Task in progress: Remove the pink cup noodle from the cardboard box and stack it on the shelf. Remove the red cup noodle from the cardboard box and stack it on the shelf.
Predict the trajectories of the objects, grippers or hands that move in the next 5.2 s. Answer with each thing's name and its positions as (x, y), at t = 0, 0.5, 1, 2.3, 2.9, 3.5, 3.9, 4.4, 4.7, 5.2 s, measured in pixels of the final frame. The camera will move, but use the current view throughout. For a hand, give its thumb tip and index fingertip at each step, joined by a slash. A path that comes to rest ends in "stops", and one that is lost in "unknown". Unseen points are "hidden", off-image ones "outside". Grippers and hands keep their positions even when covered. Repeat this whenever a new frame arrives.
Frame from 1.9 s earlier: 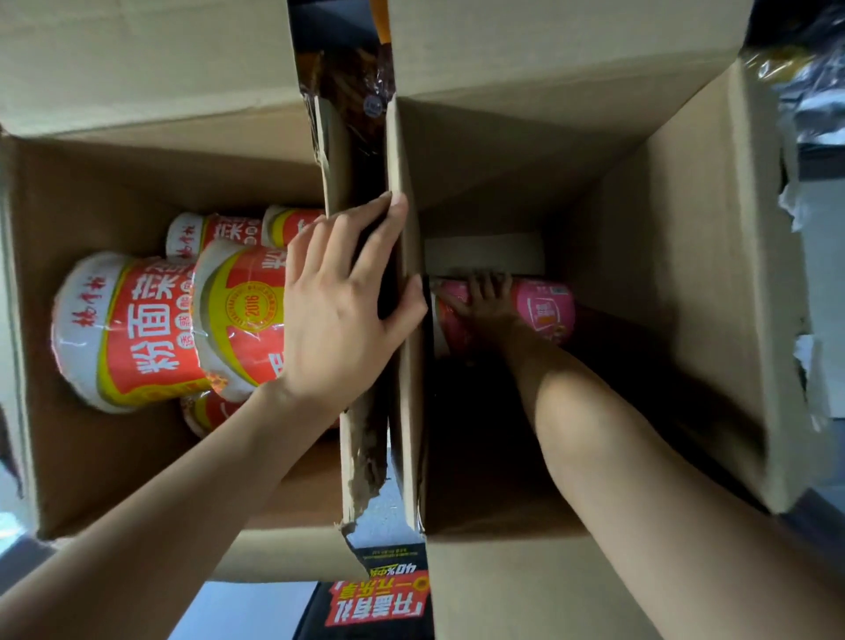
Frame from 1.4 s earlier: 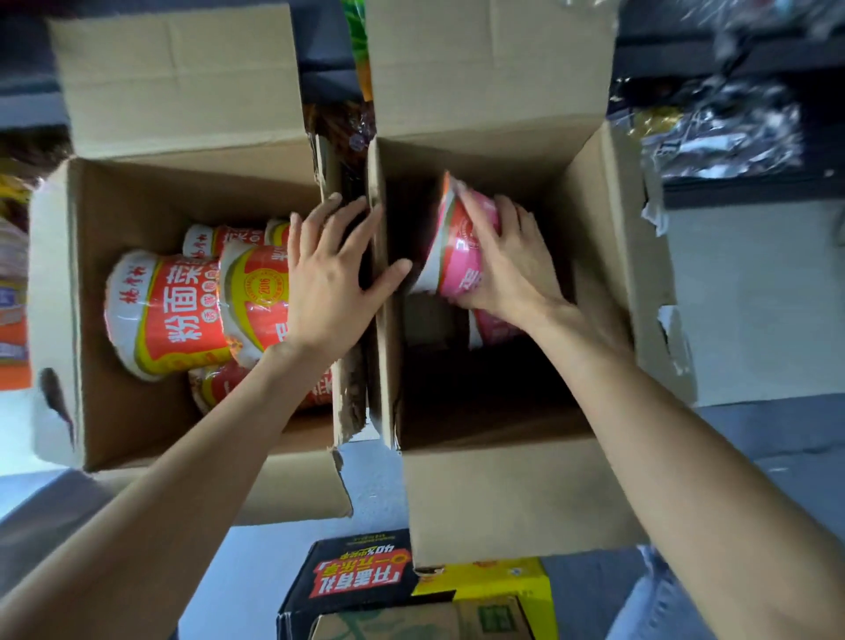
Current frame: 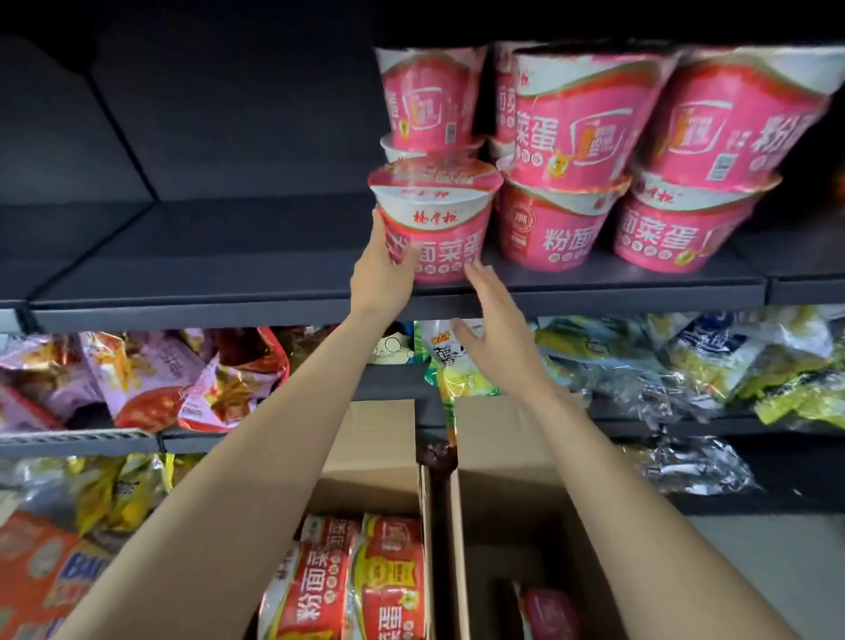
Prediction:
pink cup noodle: (548, 614) (548, 614) (536, 614) (523, 491) (431, 117) stops
red cup noodle: (389, 578) (389, 578) (389, 578) (389, 578) (389, 578) (389, 578) (389, 578) (369, 581) (373, 579) (412, 504)
red cup noodle: (310, 591) (310, 591) (310, 591) (310, 591) (310, 591) (310, 591) (310, 591) (307, 595) (309, 595) (328, 595)
left hand: (418, 240)/(381, 201) (459, 490)/(453, 475) (472, 556)/(457, 513) (504, 559)/(446, 447) (433, 163)/(361, 89) (271, 345)/(275, 304) (247, 590)/(241, 539) (303, 633)/(296, 539) (302, 629)/(295, 546) (329, 614)/(321, 554)
right hand: (453, 316)/(469, 261) (531, 512)/(522, 497) (518, 615)/(527, 581) (600, 512)/(585, 444) (451, 163)/(497, 85) (407, 371)/(401, 323) (334, 635)/(334, 531) (361, 629)/(352, 547) outside/(339, 545) (392, 578)/(429, 475)

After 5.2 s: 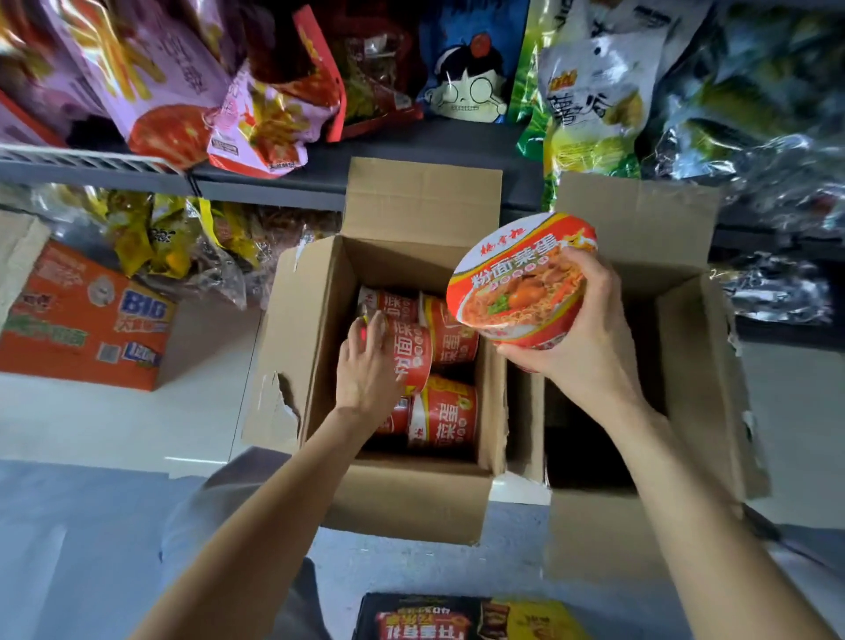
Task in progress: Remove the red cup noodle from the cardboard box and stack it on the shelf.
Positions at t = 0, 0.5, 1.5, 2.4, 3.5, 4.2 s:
red cup noodle: (524, 281) (520, 315) (516, 315) outside outside outside
red cup noodle: (399, 355) (410, 352) (420, 357) outside outside outside
left hand: (400, 371)/(391, 320) (389, 346)/(377, 322) (400, 333)/(380, 333) outside outside outside
right hand: (496, 349)/(562, 250) (499, 356)/(572, 271) (494, 354)/(570, 266) unknown

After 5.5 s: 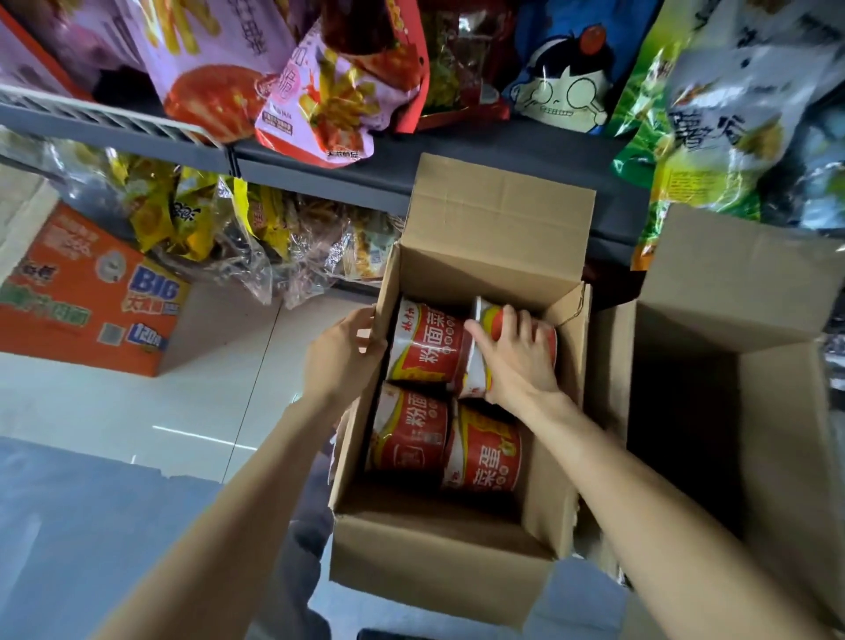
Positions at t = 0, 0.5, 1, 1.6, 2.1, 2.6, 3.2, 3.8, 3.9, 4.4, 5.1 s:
red cup noodle: (502, 351) (701, 3) outside outside stops
red cup noodle: (426, 343) (426, 343) (426, 343) (426, 343) (431, 344) (505, 292) hidden hidden hidden hidden hidden

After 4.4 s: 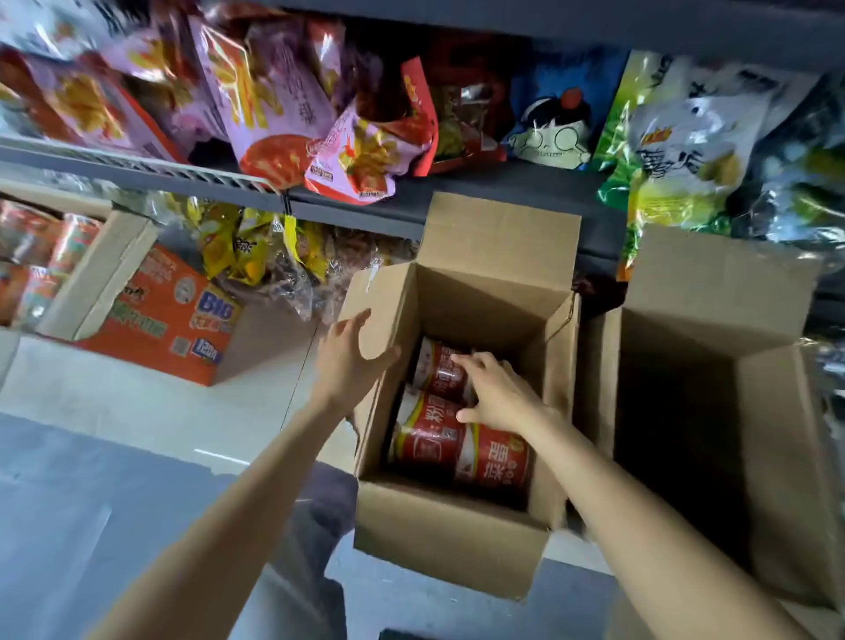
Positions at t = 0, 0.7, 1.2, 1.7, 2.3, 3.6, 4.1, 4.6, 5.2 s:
red cup noodle: (495, 455) (487, 439) (478, 358) (386, 330) (316, 313) hidden outside outside outside
red cup noodle: (426, 430) (426, 430) (426, 430) (426, 430) (427, 392) hidden hidden outside outside
left hand: (394, 347)/(369, 312) (394, 363)/(390, 341) (408, 362)/(387, 340) (410, 369)/(320, 286) (337, 332)/(265, 293) unknown
right hand: (458, 411)/(455, 350) (461, 450)/(457, 396) (465, 394)/(489, 314) (411, 332)/(451, 256) (428, 422)/(420, 359) unknown

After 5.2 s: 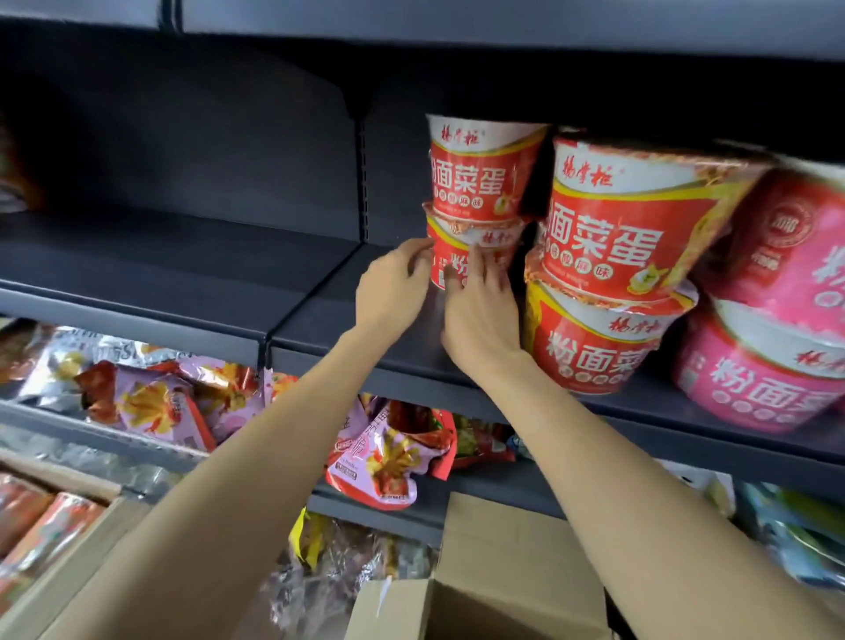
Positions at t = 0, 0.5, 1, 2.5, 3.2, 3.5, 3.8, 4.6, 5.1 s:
red cup noodle: (471, 251) hidden hidden hidden (489, 237) (489, 237) (489, 237) hidden hidden
red cup noodle: outside outside outside (421, 625) (426, 360) (449, 298) (451, 288) hidden hidden
left hand: (425, 251)/(437, 238) outside/(412, 628) outside/(414, 639) outside (428, 447)/(373, 370) (443, 333)/(395, 287) (440, 358)/(407, 300) outside/(421, 611) outside/(418, 609)
right hand: (449, 304)/(454, 258) outside outside outside/(484, 621) (453, 401)/(520, 310) (469, 337)/(528, 269) (483, 400)/(482, 347) outside outside

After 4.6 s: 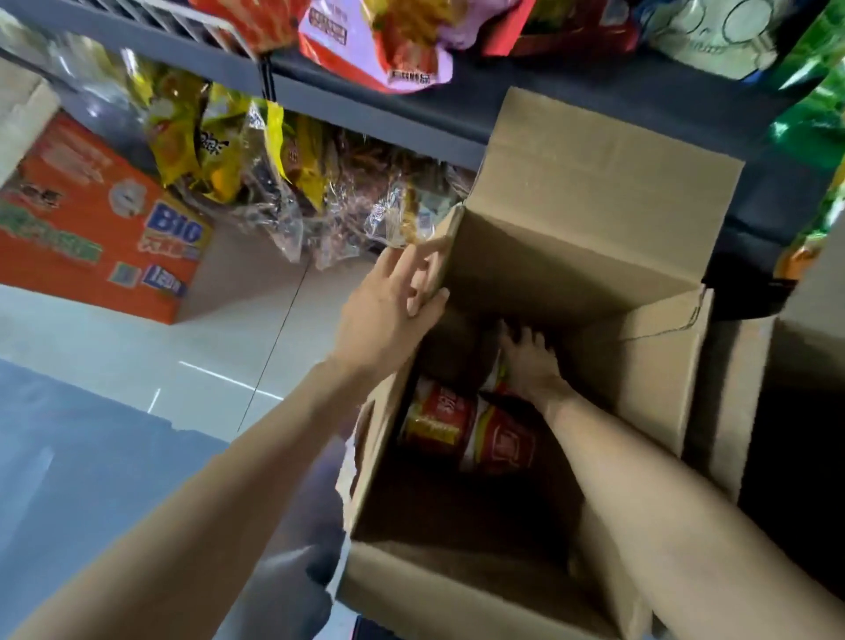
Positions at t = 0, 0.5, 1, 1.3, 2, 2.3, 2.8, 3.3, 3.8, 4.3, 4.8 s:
red cup noodle: (515, 366) (491, 349) hidden hidden hidden hidden hidden hidden hidden hidden hidden
red cup noodle: (499, 439) (499, 439) (499, 439) (499, 439) (499, 439) (499, 439) (499, 439) (499, 430) (532, 377) (515, 365) (312, 303)
red cup noodle: (437, 417) (437, 417) (437, 417) (437, 417) (437, 417) (437, 417) (437, 417) (437, 417) (437, 417) (437, 417) (458, 383)
left hand: (446, 288)/(445, 236) (441, 282)/(440, 237) (509, 510)/(514, 275) unknown
right hand: (491, 377)/(501, 322) (468, 379)/(499, 333) (793, 596)/(837, 335) unknown

